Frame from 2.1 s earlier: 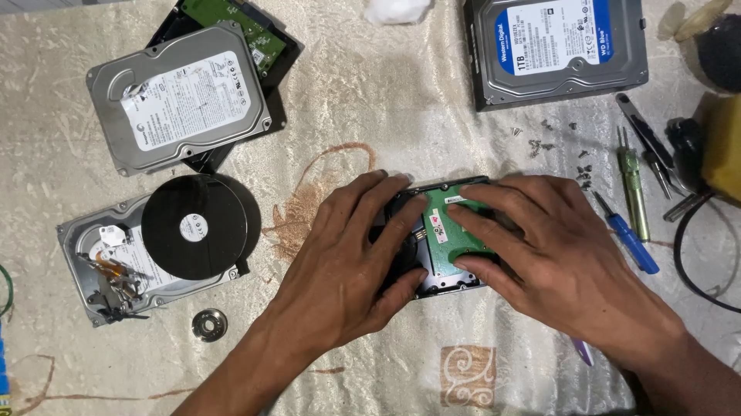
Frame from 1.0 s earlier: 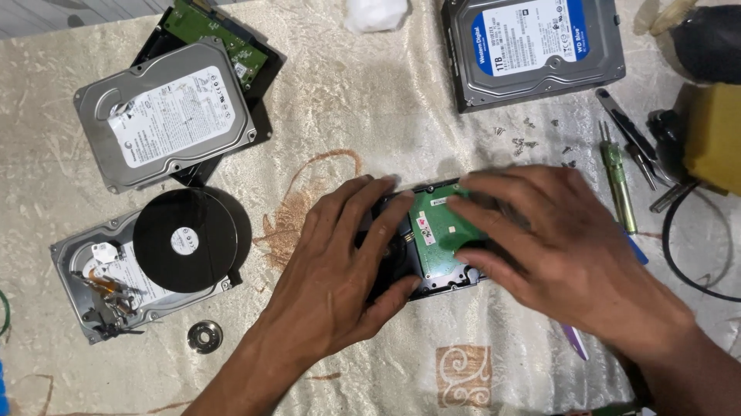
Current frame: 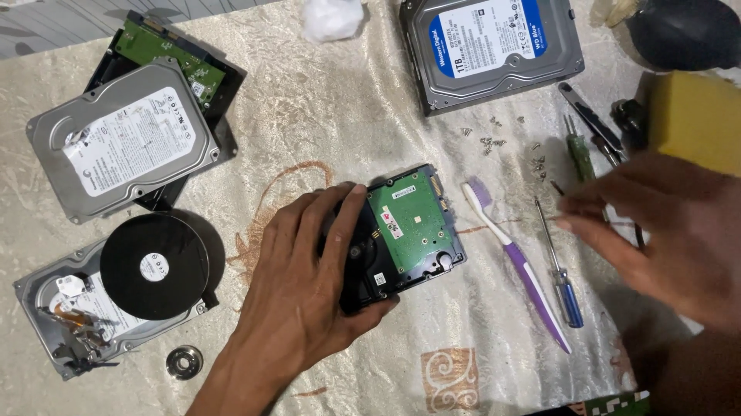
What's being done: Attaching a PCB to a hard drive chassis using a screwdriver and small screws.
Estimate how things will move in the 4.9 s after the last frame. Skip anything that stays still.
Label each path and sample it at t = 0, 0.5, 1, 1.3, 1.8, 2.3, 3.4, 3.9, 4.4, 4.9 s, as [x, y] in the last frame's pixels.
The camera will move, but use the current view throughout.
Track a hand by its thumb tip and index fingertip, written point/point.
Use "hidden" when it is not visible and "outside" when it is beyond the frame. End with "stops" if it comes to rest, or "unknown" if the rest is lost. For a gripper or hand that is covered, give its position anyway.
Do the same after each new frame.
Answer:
screwdriver with blue translucent handle: [559, 267] [554, 270] [651, 149] [668, 98] [649, 116] [652, 116] [602, 242] hidden hidden hidden
black hard drive with green circuit board: [382, 240] [378, 243] [378, 247] [378, 247] [378, 247] [378, 247] [378, 247] [378, 247] [378, 247] [367, 240]
small metal screw: hidden hidden hidden hidden hidden hidden [444, 236] [454, 259] [428, 261] hidden
left hand: [392, 301]/[361, 190] [388, 290]/[345, 182] [396, 214]/[409, 188] [474, 155]/[474, 141] [480, 142]/[494, 136] [488, 142]/[476, 134] [437, 239]/[439, 236] [442, 270]/[451, 262] [421, 272]/[429, 262] [373, 245]/[364, 173]
right hand: [559, 222]/[569, 208] [560, 291]/[581, 286] [646, 170]/[652, 159] [706, 80]/[696, 66] [657, 98]/[697, 52] [670, 99]/[705, 55] [611, 228]/[592, 234] [535, 254]/[504, 240] [458, 284]/[426, 258] [419, 225]/[403, 224]

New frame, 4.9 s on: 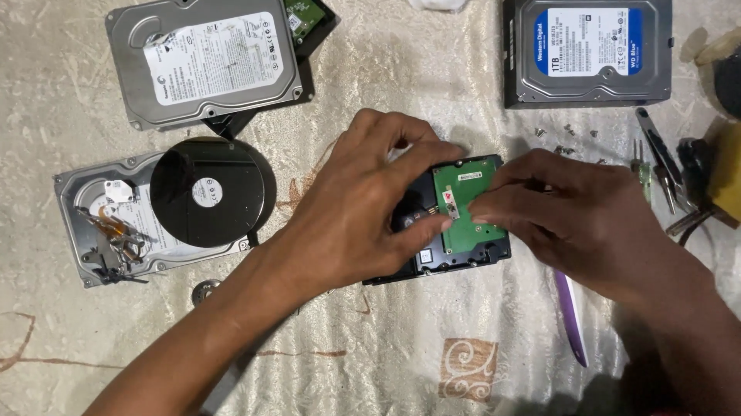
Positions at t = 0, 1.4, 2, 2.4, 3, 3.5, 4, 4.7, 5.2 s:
screwdriver with blue translucent handle: hidden [592, 193] [611, 186] [610, 186] hidden hidden hidden [607, 185] [601, 179]
left hand: [447, 223]/[460, 150] [445, 231]/[443, 161] [447, 235]/[440, 157] [445, 234]/[438, 150] [447, 232]/[442, 156] [451, 239]/[444, 156] [450, 236]/[445, 162] [447, 234]/[442, 166] [447, 236]/[440, 166]
right hand: [490, 215]/[479, 209] [451, 222]/[449, 203] [466, 213]/[451, 197] [481, 205]/[445, 200] [470, 214]/[463, 195] [471, 209]/[464, 194] [470, 211]/[463, 193] [459, 212]/[456, 202] [457, 213]/[458, 205]

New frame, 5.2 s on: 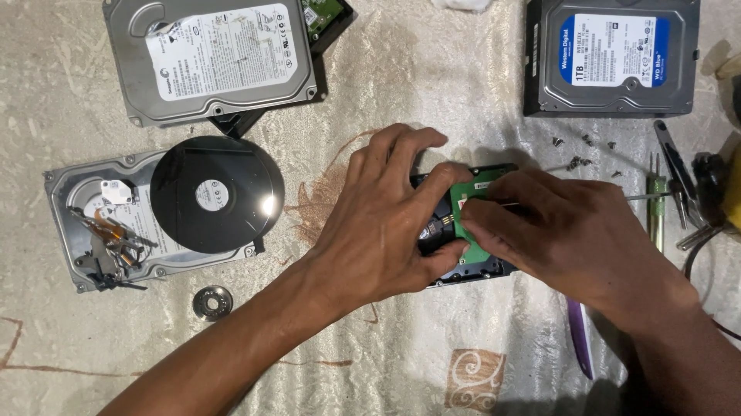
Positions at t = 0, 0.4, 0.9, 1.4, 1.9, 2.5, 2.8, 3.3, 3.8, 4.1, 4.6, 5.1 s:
screwdriver with blue translucent handle: [631, 198] [654, 195] [645, 200] [637, 204] [569, 212] [561, 213] [556, 214] [543, 219] [525, 228] stops
left hand: [463, 248]/[461, 175] [464, 248]/[462, 176] [469, 249]/[466, 166] [469, 282]/[468, 228] [467, 282]/[466, 225] stops
right hand: [474, 224]/[477, 216] [491, 221]/[482, 213] [520, 226]/[502, 195] [607, 245]/[661, 203] [567, 239]/[609, 186] [554, 238]/[591, 200] [553, 244]/[590, 199] [542, 252]/[561, 213] [522, 264]/[529, 223] [522, 265]/[525, 226] [524, 263]/[522, 230] [512, 265]/[522, 229]

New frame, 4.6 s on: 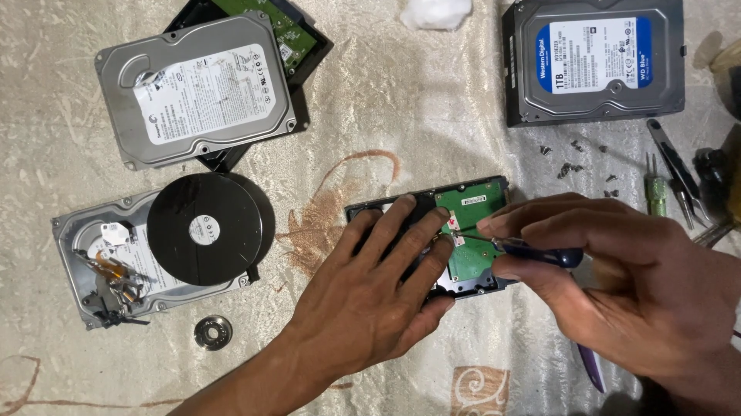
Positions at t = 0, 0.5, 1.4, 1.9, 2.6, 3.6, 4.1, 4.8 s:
screwdriver with blue translucent handle: [506, 244] [506, 246] [503, 246] [501, 255] [488, 249] [489, 243] [479, 245] [484, 239]
left hand: [454, 299]/[448, 241] [453, 299]/[449, 240] [452, 300]/[449, 253] [453, 300]/[450, 252] [451, 301]/[449, 253] stops
right hand: [509, 279]/[505, 246] [497, 282]/[505, 245] [494, 284]/[500, 244] [493, 293]/[501, 252] [518, 274]/[502, 236] [500, 283]/[491, 216] [485, 293]/[505, 231] [500, 270]/[477, 222]

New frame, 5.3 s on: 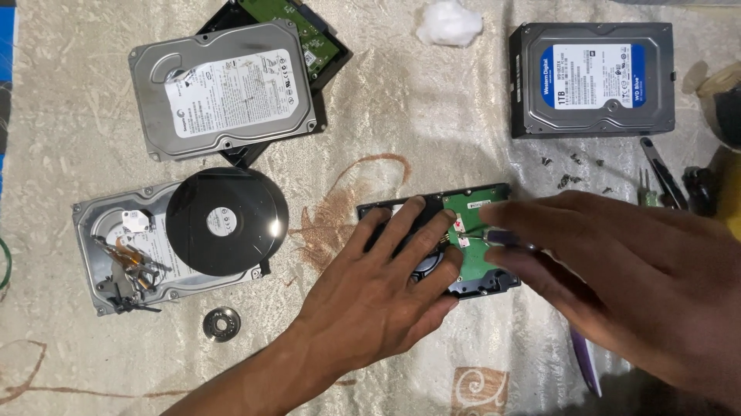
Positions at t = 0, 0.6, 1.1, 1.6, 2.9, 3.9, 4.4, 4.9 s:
screwdriver with blue translucent handle: [494, 236] [516, 243] [490, 253] [480, 245] [511, 234] [421, 130] [429, 105] [528, 225]
right hand: [499, 274]/[490, 212] [480, 275]/[569, 260] [486, 301]/[517, 267] [511, 290]/[498, 236] [467, 292]/[563, 221] [475, 139]/[497, 63] [426, 125]/[429, 93] [519, 235]/[540, 191]

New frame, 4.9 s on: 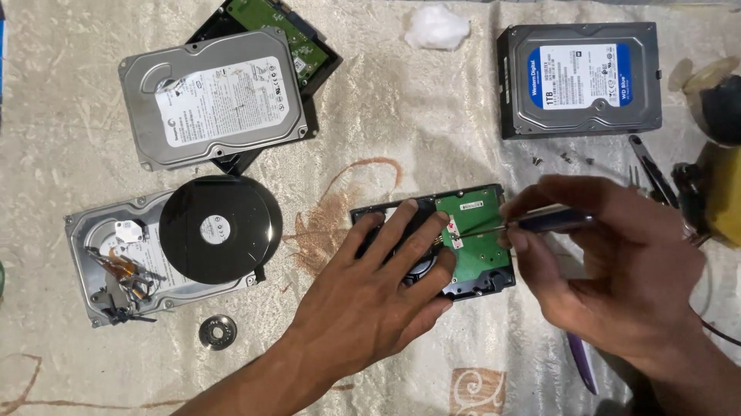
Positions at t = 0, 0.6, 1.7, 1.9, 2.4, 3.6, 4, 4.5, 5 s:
screwdriver with blue translucent handle: [519, 224] [492, 232] [487, 244] [483, 253] hidden [502, 253] [509, 234] [542, 239] [564, 242]
left hand: [450, 301]/[450, 255] [450, 300]/[450, 253] [449, 302]/[448, 254] [448, 303]/[447, 254] [450, 302]/[448, 257] [452, 299]/[451, 255] [453, 297]/[451, 255] [450, 297]/[446, 249] [485, 276]/[484, 180]
right hand: [510, 234]/[530, 190] [490, 251]/[492, 214] [471, 254]/[556, 234] [502, 277]/[466, 200] [457, 291]/[481, 237] [493, 267]/[491, 235] [498, 265]/[503, 216] [596, 248]/[575, 257] [550, 254]/[553, 231]

